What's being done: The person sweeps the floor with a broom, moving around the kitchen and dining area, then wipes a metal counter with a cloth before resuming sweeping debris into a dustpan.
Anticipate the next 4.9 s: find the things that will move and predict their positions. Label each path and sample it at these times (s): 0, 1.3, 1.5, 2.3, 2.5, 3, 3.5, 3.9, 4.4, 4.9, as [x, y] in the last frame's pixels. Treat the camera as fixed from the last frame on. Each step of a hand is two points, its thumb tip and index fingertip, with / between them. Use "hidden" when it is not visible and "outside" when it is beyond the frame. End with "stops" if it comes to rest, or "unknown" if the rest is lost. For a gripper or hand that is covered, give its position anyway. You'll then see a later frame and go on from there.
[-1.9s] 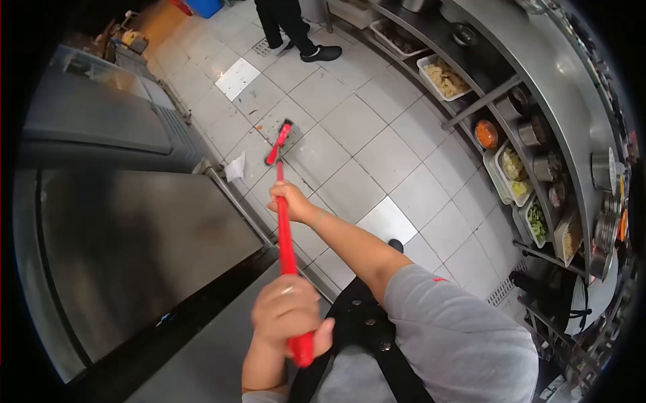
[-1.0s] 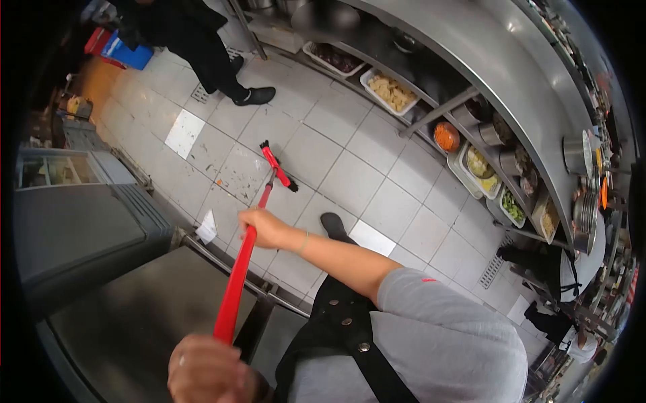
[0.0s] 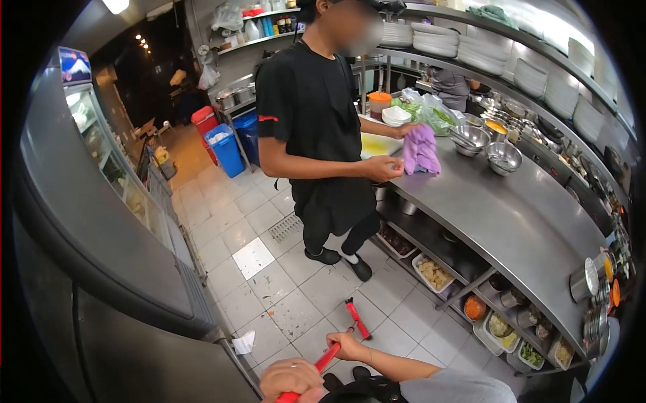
red broom with black bristles: [333, 352] [349, 364] [297, 337] [229, 284] [229, 249] [299, 215] [270, 172] [263, 174] [283, 167] [276, 154]
left hand: [318, 383]/[304, 394] [323, 361]/[313, 373] [276, 352]/[262, 354] [214, 291]/[204, 288] [215, 263]/[207, 263] [268, 195]/[264, 200] [245, 143]/[241, 149] [242, 146]/[238, 151] [261, 147]/[255, 149] [258, 125]/[252, 128]
right hand: [326, 350]/[335, 346] [353, 370]/[360, 366] [297, 345]/[308, 346] [237, 297]/[243, 300] [234, 266]/[240, 266] [313, 238]/[316, 235] [275, 201]/[277, 198] [267, 202]/[271, 199] [293, 192]/[295, 189] [284, 184]/[287, 182]

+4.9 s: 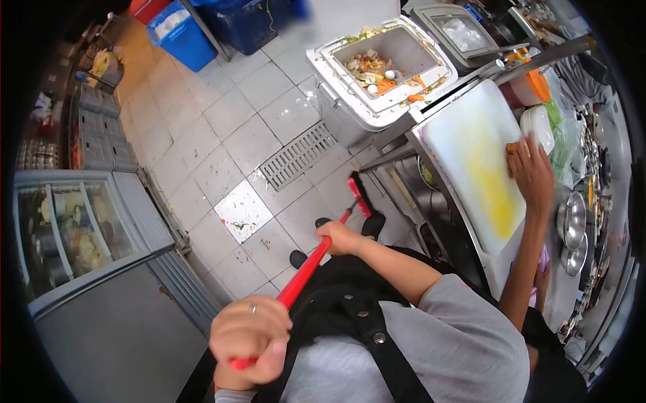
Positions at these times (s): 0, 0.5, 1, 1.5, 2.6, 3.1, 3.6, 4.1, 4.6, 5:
red broom with black bristles: [322, 248] [284, 223] [294, 195] [307, 157] [269, 203] [269, 215] [248, 223] [236, 242] [242, 255] [173, 293]
left hand: [288, 336]/[267, 355] [213, 370]/[194, 355] [209, 396]/[177, 376] [238, 233]/[220, 243] [185, 268]/[179, 284] [179, 264]/[182, 285] [158, 269]/[158, 290] [152, 292]/[153, 308] [170, 302]/[171, 319] outside
right hand: [322, 245]/[328, 241] [292, 227]/[303, 225] [300, 197]/[314, 201] [324, 146]/[331, 153] [286, 214]/[290, 211] [290, 223]/[293, 217] [277, 221]/[284, 216] [271, 229]/[278, 224] [273, 239]/[278, 236] [203, 272]/[205, 269]

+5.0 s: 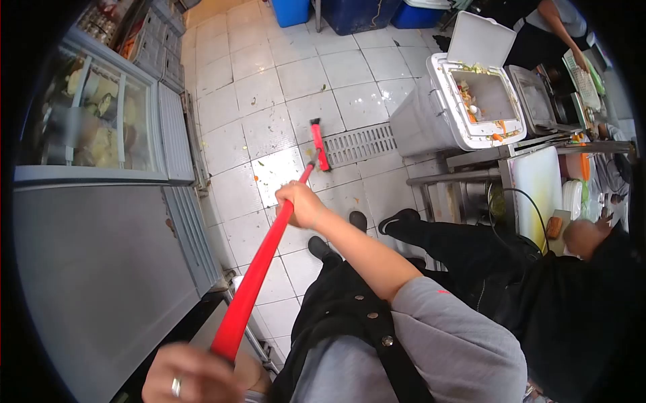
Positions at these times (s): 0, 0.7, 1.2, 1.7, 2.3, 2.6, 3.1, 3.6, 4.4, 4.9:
red broom with black bristles: [285, 214] [274, 222] [299, 117] [312, 95] [221, 261] [255, 346] outside [283, 401] outside outside
left hand: outside outside [297, 187]/[241, 199] [292, 27]/[244, 58] unknown
right hand: [281, 210]/[288, 208] [277, 208]/[286, 210] [290, 138]/[298, 138] [304, 135]/[313, 135] [257, 285]/[259, 277] [284, 325]/[283, 324] [299, 382]/[296, 379] [292, 359]/[289, 356] outside outside

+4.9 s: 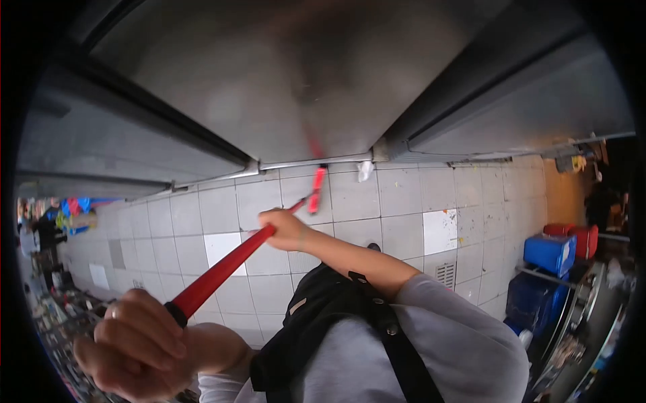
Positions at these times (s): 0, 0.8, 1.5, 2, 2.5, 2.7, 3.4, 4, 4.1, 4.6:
red broom with black bristles: [263, 236] [452, 198] [547, 196] [532, 176] [569, 178] [564, 180] [574, 191] [584, 228] [566, 236] [581, 223]
left hand: [101, 380]/[133, 369] [586, 209]/[560, 223] [609, 201]/[601, 207] [563, 166]/[561, 166] [616, 179]/[612, 174] [605, 180]/[600, 177] [610, 196]/[605, 193] [612, 202]/[607, 201] [595, 211]/[592, 211] [607, 224]/[603, 217]
right hand: [262, 234]/[269, 232] [381, 199]/[392, 203] [499, 193]/[498, 193] [503, 180]/[503, 177] [527, 179]/[526, 178] [529, 177]/[529, 177] [544, 185]/[543, 186] [560, 223]/[558, 232] [540, 232]/[538, 242] [559, 212]/[559, 216]

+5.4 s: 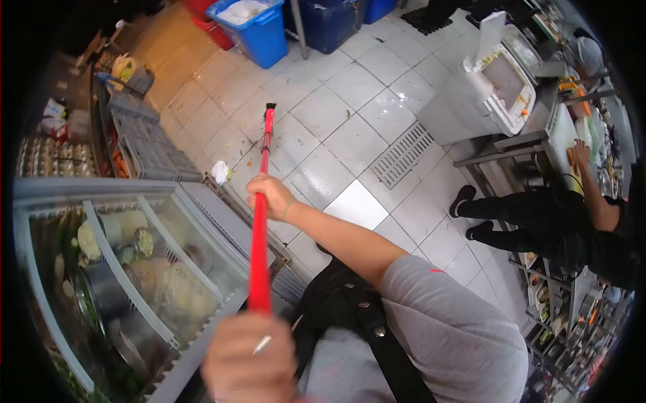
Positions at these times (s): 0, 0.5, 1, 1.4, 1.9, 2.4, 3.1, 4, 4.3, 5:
red broom with black bristles: [260, 206] [359, 158] [391, 109] [410, 80] [342, 18] [275, 2] outside outside outside [208, 9]
left hand: [314, 381]/[273, 380] [335, 133]/[322, 169] unknown
right hand: [254, 205]/[264, 202] [348, 176]/[355, 175] unknown

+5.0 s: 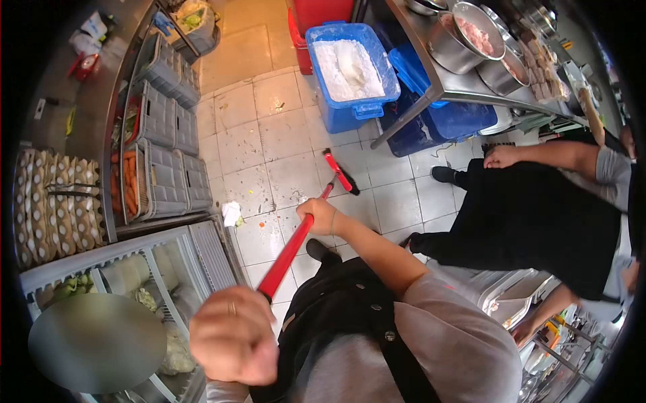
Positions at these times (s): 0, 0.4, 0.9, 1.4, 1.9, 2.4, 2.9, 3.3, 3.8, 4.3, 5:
red broom with black bristles: [305, 226] [285, 211] [298, 227] [506, 230] [585, 254] [581, 239] [587, 239] [571, 227] [584, 244] [573, 243] [574, 238]
left hand: [266, 337]/[243, 349] [222, 267]/[211, 294] outside [512, 246]/[518, 186] [558, 217]/[562, 208] [557, 255]/[557, 248] [570, 245]/[571, 239] [555, 226]/[558, 223] [568, 243]/[568, 243] [555, 237]/[556, 239] [555, 228]/[557, 230]
right hand: [304, 225]/[309, 220] [290, 207]/[297, 203] [286, 221]/[295, 219] [494, 219]/[495, 227] [599, 256]/[599, 259] [612, 257]/[608, 260] [602, 251]/[600, 255] [581, 229]/[581, 232] [609, 248]/[608, 248] [596, 247]/[598, 243] [600, 237]/[600, 235]

